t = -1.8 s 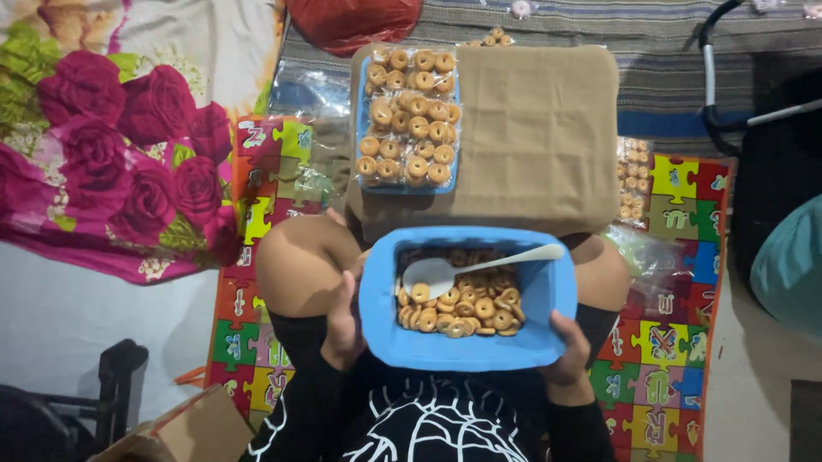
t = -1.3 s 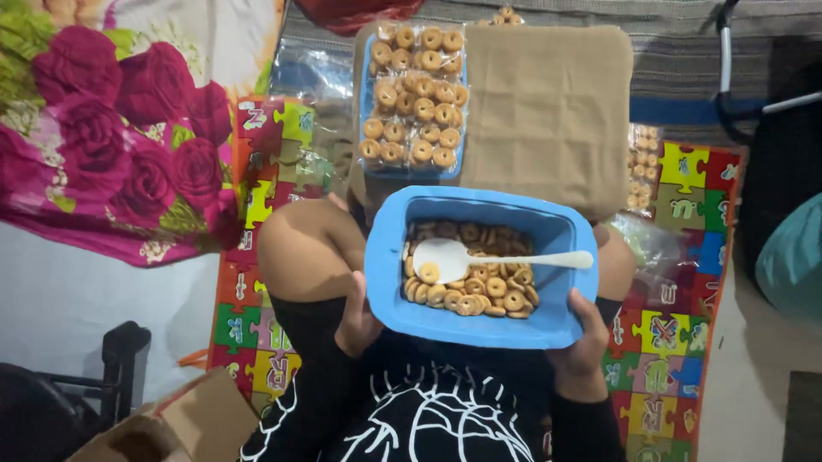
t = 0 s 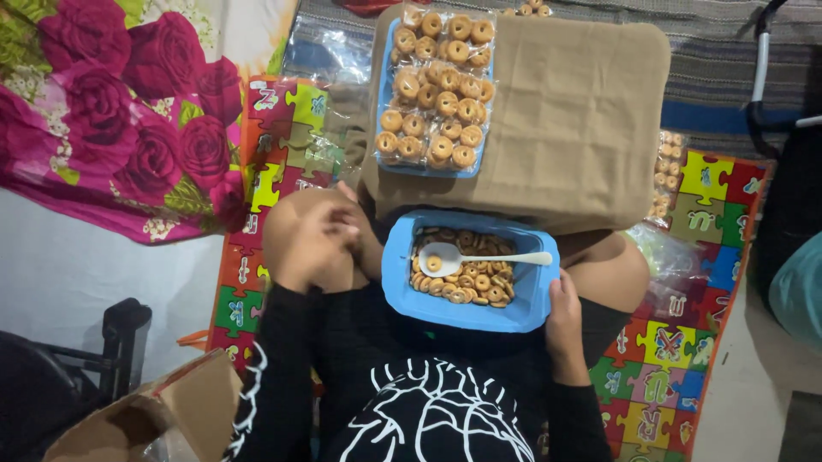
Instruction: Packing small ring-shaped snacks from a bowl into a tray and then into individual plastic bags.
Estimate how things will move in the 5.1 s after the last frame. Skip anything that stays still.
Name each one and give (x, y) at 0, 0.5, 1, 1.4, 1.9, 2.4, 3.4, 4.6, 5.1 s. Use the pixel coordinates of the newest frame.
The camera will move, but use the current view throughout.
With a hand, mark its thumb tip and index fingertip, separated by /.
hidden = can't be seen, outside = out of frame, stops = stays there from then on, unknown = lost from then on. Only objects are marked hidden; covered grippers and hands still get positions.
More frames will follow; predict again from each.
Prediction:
large clear plastic bag: (327, 62) (327, 62) (333, 50) outside (469, 303) (499, 222) (626, 138) (579, 136) (600, 138)
left hand: (361, 213)/(360, 198) (329, 77)/(297, 50) (300, 61)/(290, 60) (275, 33)/(242, 48) (426, 283)/(467, 229) (449, 230)/(448, 211) (537, 258)/(507, 181) (513, 209)/(511, 175) (562, 235)/(565, 218)
right hand: (554, 279)/(544, 265) (574, 277)/(557, 260) (574, 274)/(559, 257) (589, 276)/(583, 269) (593, 322)/(618, 150) (540, 248)/(551, 156) (600, 198)/(576, 201) (562, 200)/(558, 190) (583, 204)/(582, 199)

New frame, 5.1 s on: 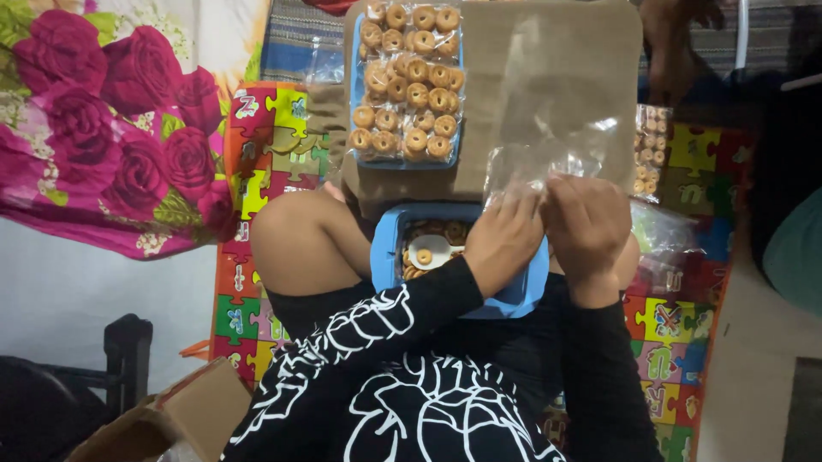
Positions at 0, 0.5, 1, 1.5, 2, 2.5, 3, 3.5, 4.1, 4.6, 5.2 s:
large clear plastic bag: (559, 115) (559, 113) (513, 133) (535, 147) (552, 148) (572, 105) (552, 96) (552, 92) (548, 101) (535, 102) (540, 101)
small clear packet of ring snacks: (433, 87) (433, 87) (433, 87) (433, 87) (433, 87) (433, 87) (433, 87) (433, 87) (432, 84) (430, 80) (465, 93)
small clear packet of ring snacks: hidden hidden hidden hidden hidden hidden hidden hidden (411, 78) (437, 76) (487, 85)
left hand: (539, 217)/(541, 200) (541, 226)/(534, 162) (524, 211)/(522, 215) (467, 208)/(503, 159) (462, 199)/(510, 157) (513, 193)/(530, 165) (500, 165)/(514, 147) (496, 170)/(505, 158) (491, 192)/(499, 166) (493, 188)/(505, 174) (497, 176)/(499, 166)
right hand: (554, 184)/(551, 179) (549, 182)/(541, 183) (555, 172)/(559, 163) (603, 204)/(576, 182) (626, 213)/(606, 194) (648, 205)/(635, 199) (583, 178)/(573, 167) (484, 103)/(488, 81) (424, 80)/(461, 64) (435, 73)/(441, 63) (488, 86)/(495, 71)

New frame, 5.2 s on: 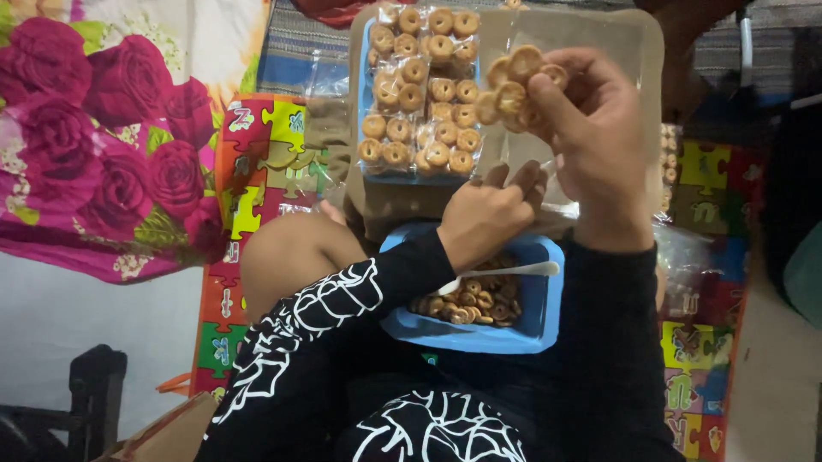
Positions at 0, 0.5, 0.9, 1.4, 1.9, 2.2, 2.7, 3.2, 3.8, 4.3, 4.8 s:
small clear packet of ring snacks: (505, 92) (541, 160) (509, 136) (502, 119) (517, 127) (518, 135) (519, 153) (520, 160) (566, 160) (638, 145) (646, 153)
small clear packet of ring snacks: (534, 82) (588, 139) (615, 159) (602, 143) (598, 151) (583, 145) (561, 149) (544, 153) (572, 154) (662, 140) (672, 146)
left hand: (528, 189)/(532, 178) (547, 201)/(504, 113) (496, 135)/(487, 110) (493, 121)/(476, 120) (505, 130)/(487, 121) (508, 141)/(485, 132) (507, 161)/(506, 133) (526, 185)/(520, 137) (544, 179)/(547, 128) (543, 191)/(550, 187) (532, 199)/(541, 192)
right hand: (538, 82)/(543, 66) (591, 141)/(606, 143) (624, 163)/(628, 164) (605, 159)/(604, 157) (593, 168)/(596, 162) (580, 163)/(580, 159) (557, 161)/(559, 154) (549, 165)/(561, 161) (555, 173)/(563, 160) (642, 155)/(643, 139) (650, 161)/(654, 148)

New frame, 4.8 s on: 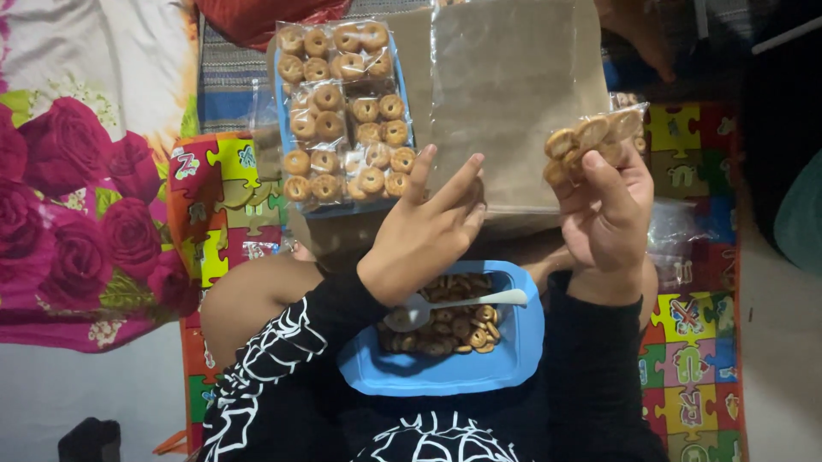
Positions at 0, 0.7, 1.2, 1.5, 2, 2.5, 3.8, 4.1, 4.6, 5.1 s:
large clear plastic bag: (503, 105) (498, 107) (492, 112) (502, 117) (488, 114) (485, 116) (484, 112) (491, 113) (533, 103) (529, 96)
small clear packet of ring snacks: (581, 149) (571, 148) (565, 186) (534, 227) (518, 184) (526, 166) (537, 164) (534, 164) (519, 172) (528, 162)
small clear packet of ring snacks: (609, 135) (600, 136) (589, 183) hidden hidden hidden hidden hidden hidden hidden
small clear packet of ring snacks: (381, 169) (381, 169) (381, 169) (381, 169) (381, 169) (381, 169) (388, 102) (382, 109) stops
left hand: (475, 213)/(482, 205) (469, 190)/(482, 178) (471, 179)/(477, 196) (482, 183)/(487, 178) (472, 191)/(486, 170) (464, 180)/(477, 166) (397, 129)/(378, 83) (419, 146)/(390, 83) (477, 199)/(489, 181) (480, 206)/(491, 182)
right hand: (589, 154)/(592, 139) (580, 153)/(584, 146) (559, 196)/(558, 186) (549, 231)/(533, 221) (523, 193)/(511, 191) (521, 187)/(510, 182) (528, 192)/(525, 174) (530, 187)/(527, 177) (516, 187)/(513, 178) (509, 165)/(524, 170)

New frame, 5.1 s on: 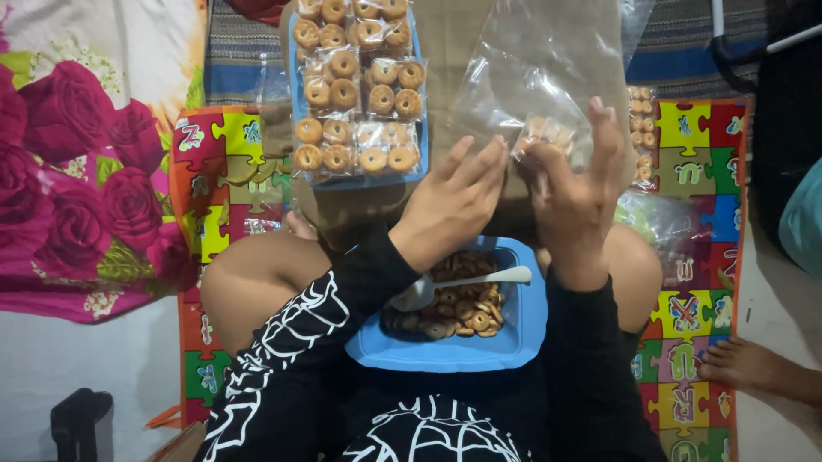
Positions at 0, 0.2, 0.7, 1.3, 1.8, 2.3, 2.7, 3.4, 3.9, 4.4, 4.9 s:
large clear plastic bag: (546, 77) (550, 73) (569, 129) (735, 90) (745, 67) (595, 67) (581, 58) (591, 84) (576, 57) (599, 46) (591, 56)
small clear packet of ring snacks: (543, 141) (546, 137) (660, 143) (731, 114) (757, 74) (722, 37) (660, 50) (480, 189) (467, 154) (484, 159) (481, 159)
small clear packet of ring snacks: hidden hidden (686, 136) (760, 95) (788, 51) (757, 22) (686, 33) (493, 184) (480, 145) (495, 151) (494, 152)
left hand: (492, 183)/(504, 160) (493, 181)/(505, 160) (462, 244)/(469, 209) (443, 158)/(436, 154) (442, 179)/(484, 136) (420, 164)/(463, 109) (423, 160)/(459, 111) (455, 191)/(470, 138) (437, 154)/(436, 118) (454, 153)/(458, 132) (480, 171)/(468, 120)
right hand: (524, 143)/(539, 149) (534, 145)/(544, 144) (665, 139)/(709, 137) (759, 104)/(741, 88) (800, 39)/(777, 25) (791, 26)/outside (719, 62)/(732, 5) outside (522, 165)/(532, 52) (542, 164)/(530, 139) (543, 126)/(542, 123)

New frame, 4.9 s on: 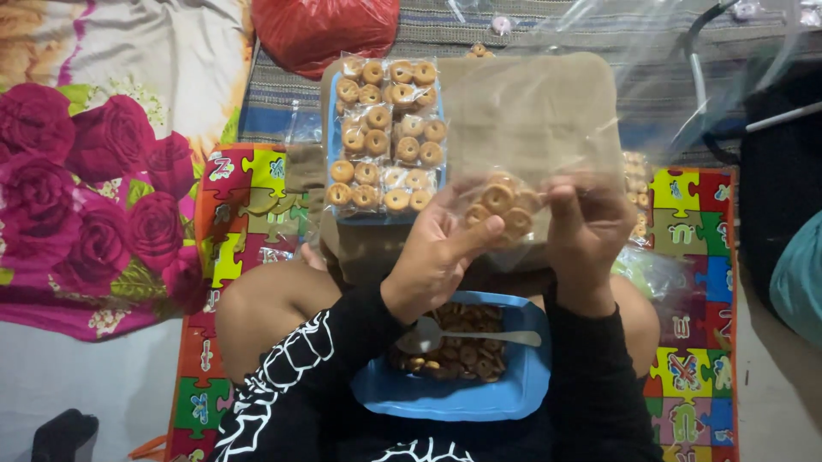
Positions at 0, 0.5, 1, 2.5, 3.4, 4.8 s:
large clear plastic bag: (597, 135) (607, 128) (605, 128) (584, 127) (580, 130) (537, 191)
small clear packet of ring snacks: (501, 212) (506, 207) (517, 201) (522, 221) (524, 208) (561, 126)
small clear packet of ring snacks: (512, 207) (516, 204) (528, 198) (530, 216) (535, 205) (570, 124)
left hand: (500, 222)/(490, 178) (495, 203)/(491, 178) (494, 207)/(482, 180) (507, 222)/(485, 180) (504, 220)/(491, 188) (514, 276)/(537, 267)
right hand: (556, 188)/(554, 185) (527, 191)/(539, 181) (518, 230)/(544, 167) (524, 201)/(545, 173) (517, 224)/(533, 179) (581, 121)/(605, 93)

